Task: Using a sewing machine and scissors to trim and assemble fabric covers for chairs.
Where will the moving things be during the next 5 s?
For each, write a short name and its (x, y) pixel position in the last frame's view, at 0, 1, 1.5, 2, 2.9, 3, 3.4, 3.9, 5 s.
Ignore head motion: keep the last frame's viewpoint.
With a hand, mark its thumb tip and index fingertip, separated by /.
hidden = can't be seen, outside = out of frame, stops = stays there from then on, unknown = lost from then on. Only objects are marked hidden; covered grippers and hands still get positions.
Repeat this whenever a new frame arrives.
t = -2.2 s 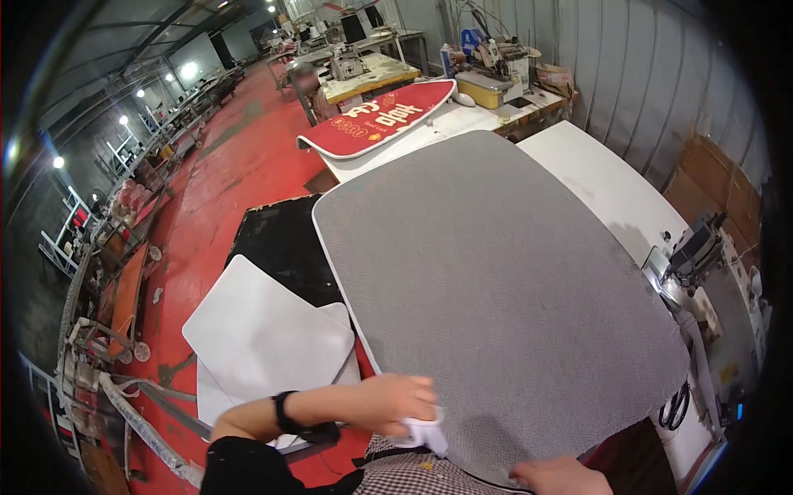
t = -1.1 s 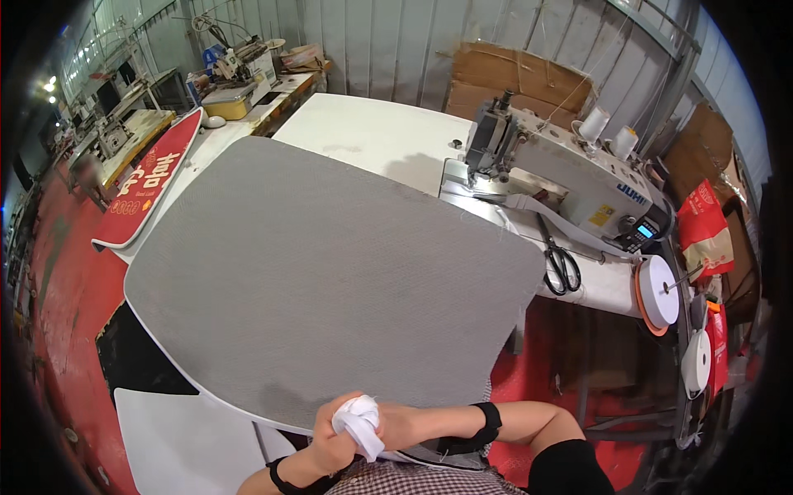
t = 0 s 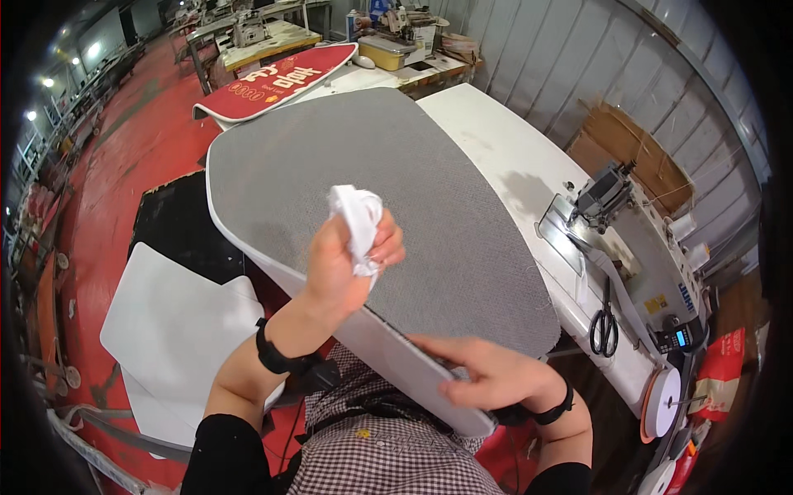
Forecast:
large gray fabric mat: (390, 217) (380, 225) (359, 234) (305, 123) (333, 127) stops
bunched white binding tape: (357, 223) (271, 372) (249, 309) (184, 323) (332, 245) (339, 228) (355, 211) (340, 218) (348, 223)
black scissors: (605, 324) (605, 324) (605, 324) (605, 324) (605, 328) (606, 332) (598, 357) (420, 226) (404, 224)
left hand: (346, 207)/(366, 222) (266, 380)/(273, 372) (254, 299)/(255, 295) (190, 297)/(185, 304) (347, 251)/(341, 247) (352, 234)/(343, 226) (361, 207)/(356, 197) (344, 218)/(337, 210) (347, 219)/(342, 210)
right hand: (445, 388)/(409, 342) (365, 379)/(348, 400) (487, 204)/(503, 197) (449, 16)/(456, 6) (606, 352)/(615, 346) (605, 357)/(614, 350) (591, 376)/(595, 369) (427, 247)/(428, 268) (418, 229)/(415, 265)

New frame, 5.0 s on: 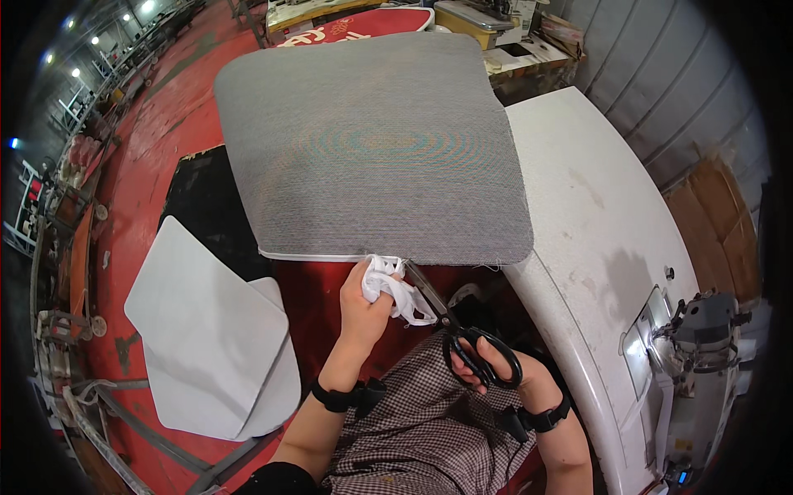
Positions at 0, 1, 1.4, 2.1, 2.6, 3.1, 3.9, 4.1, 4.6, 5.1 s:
large gray fabric mat: (375, 142) (372, 144) (371, 144) (369, 146) (370, 144) (396, 135) (390, 127) (387, 127) (395, 125) (397, 230)
bunched white binding tape: (389, 285) (386, 286) (386, 286) (383, 287) (379, 290) (346, 273) (339, 246) (334, 243) (323, 253) (380, 386)
black scissors: (461, 337) (458, 337) (459, 336) (459, 333) (459, 322) (558, 440) (633, 449) (644, 448) (635, 457) (635, 457)
left hand: (389, 279)/(385, 263) (392, 281)/(386, 267) (392, 279)/(386, 267) (390, 278)/(386, 267) (384, 278)/(382, 268) (354, 256)/(353, 250) (346, 237)/(346, 229) (341, 231)/(339, 223) (331, 241)/(329, 238) (379, 398)/(380, 380)
right hand: (480, 334)/(463, 369) (476, 330)/(464, 367) (480, 328)/(467, 367) (478, 318)/(465, 363) (476, 314)/(469, 356) (538, 454)/(556, 448) (616, 458)/(632, 457) (622, 448)/(633, 447) (490, 351)/(507, 317) (427, 352)/(415, 328)

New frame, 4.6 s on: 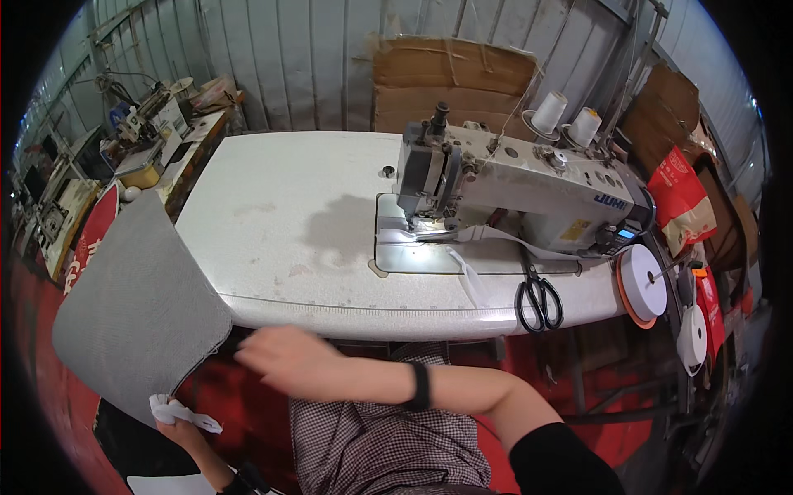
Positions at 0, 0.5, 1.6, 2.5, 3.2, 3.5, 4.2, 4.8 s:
large gray fabric mat: (136, 301) (148, 367) (106, 463) (168, 410) (168, 389) (193, 369) (195, 362) (203, 366)
bunched white binding tape: (174, 411) (239, 457) hidden outside outside outside (349, 381) outside
left hand: (169, 400)/(168, 400) (244, 464)/(237, 454) unknown
right hand: (274, 381)/(249, 355) (231, 417)/(210, 410) (246, 230)/(222, 227) (280, 391)/(238, 387) (264, 276)/(242, 282) (293, 269)/(266, 273) (289, 368)/(256, 359) (286, 335)/(252, 344)

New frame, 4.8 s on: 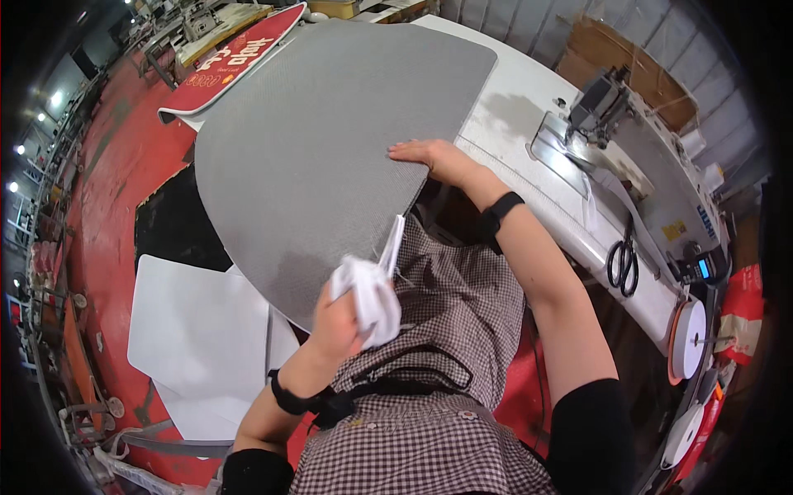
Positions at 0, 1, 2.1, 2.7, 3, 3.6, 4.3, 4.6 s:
large gray fabric mat: (335, 148) (348, 123) (374, 129) (382, 115) (382, 114) (374, 117) (372, 121) (368, 125)
bunched white binding tape: (369, 297) (420, 201) (460, 210) (459, 244) (451, 213) (458, 229) stops
black scissors: (623, 260) (623, 260) (623, 260) (623, 260) (626, 250) (628, 277) (533, 212) (526, 223)
left hand: (352, 286)/(362, 284) (413, 217)/(413, 198) (453, 216)/(464, 195) (456, 255)/(464, 231) (455, 223)/(446, 206) (445, 234)/(449, 211) (450, 234)/(444, 217) (451, 235)/(445, 220)
right hand: (426, 163)/(395, 152) (434, 127)/(414, 114) (478, 139)/(465, 117) (521, 221)/(518, 227) (613, 257)/(623, 253) (623, 297)/(630, 284) (566, 226)/(532, 247) (556, 232)/(528, 257)

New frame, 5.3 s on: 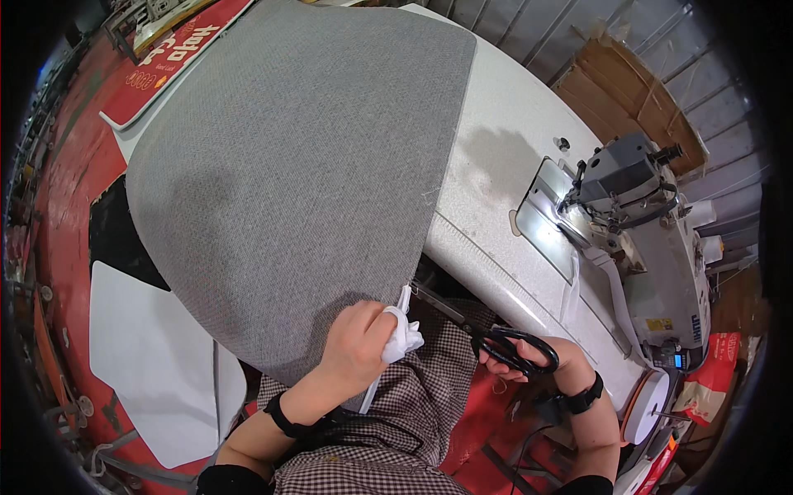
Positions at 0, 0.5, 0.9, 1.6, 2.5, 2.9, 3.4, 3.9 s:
large gray fabric mat: (297, 173) (298, 174) (301, 174) (320, 159) (322, 121) (302, 183) (297, 188) (262, 210)
bunched white binding tape: (400, 333) (399, 333) (398, 325) (384, 335) (389, 225) (351, 449) (382, 363) (394, 294)
black scissors: (489, 339) (482, 330) (516, 335) (591, 341) (596, 329) stops
left hand: (403, 333)/(388, 324) (405, 335)/(391, 324) (398, 334)/(386, 320) (374, 346)/(370, 327) (417, 234)/(413, 226) (385, 444)/(376, 438) (371, 375)/(369, 352) (404, 315)/(416, 302)
right hand: (521, 345)/(486, 364) (514, 343)/(488, 354) (514, 369)/(518, 361) (580, 355)/(602, 348) (353, 232)/(351, 204) (404, 162)/(382, 148) (451, 213)/(452, 197) (397, 231)/(360, 245)

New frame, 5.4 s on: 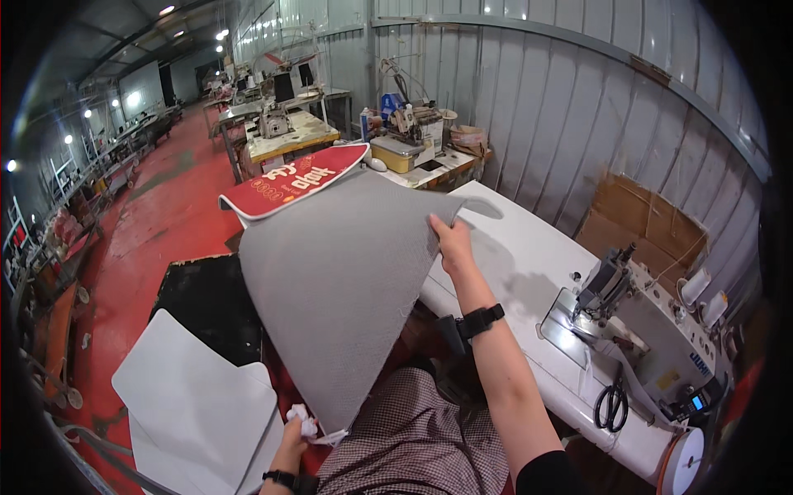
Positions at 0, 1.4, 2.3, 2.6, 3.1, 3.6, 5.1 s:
large gray fabric mat: (341, 278) (307, 142) (457, 257) (443, 281) (470, 290) (473, 295) (459, 318)
bunched white binding tape: (304, 422) (103, 345) (444, 368) (431, 422) (497, 415) (497, 409) (432, 437)
left hand: (298, 411)/(304, 412) (112, 335)/(112, 335) (453, 372)/(449, 360) (434, 426)/(432, 423) (502, 430)/(516, 409) (507, 406)/(508, 404) (436, 469)/(447, 464)
right hand: (432, 217)/(432, 217) outside (565, 189)/(555, 197) (547, 280)/(541, 286) (500, 355)/(480, 375) (500, 333)/(489, 357) (460, 389)/(457, 395)

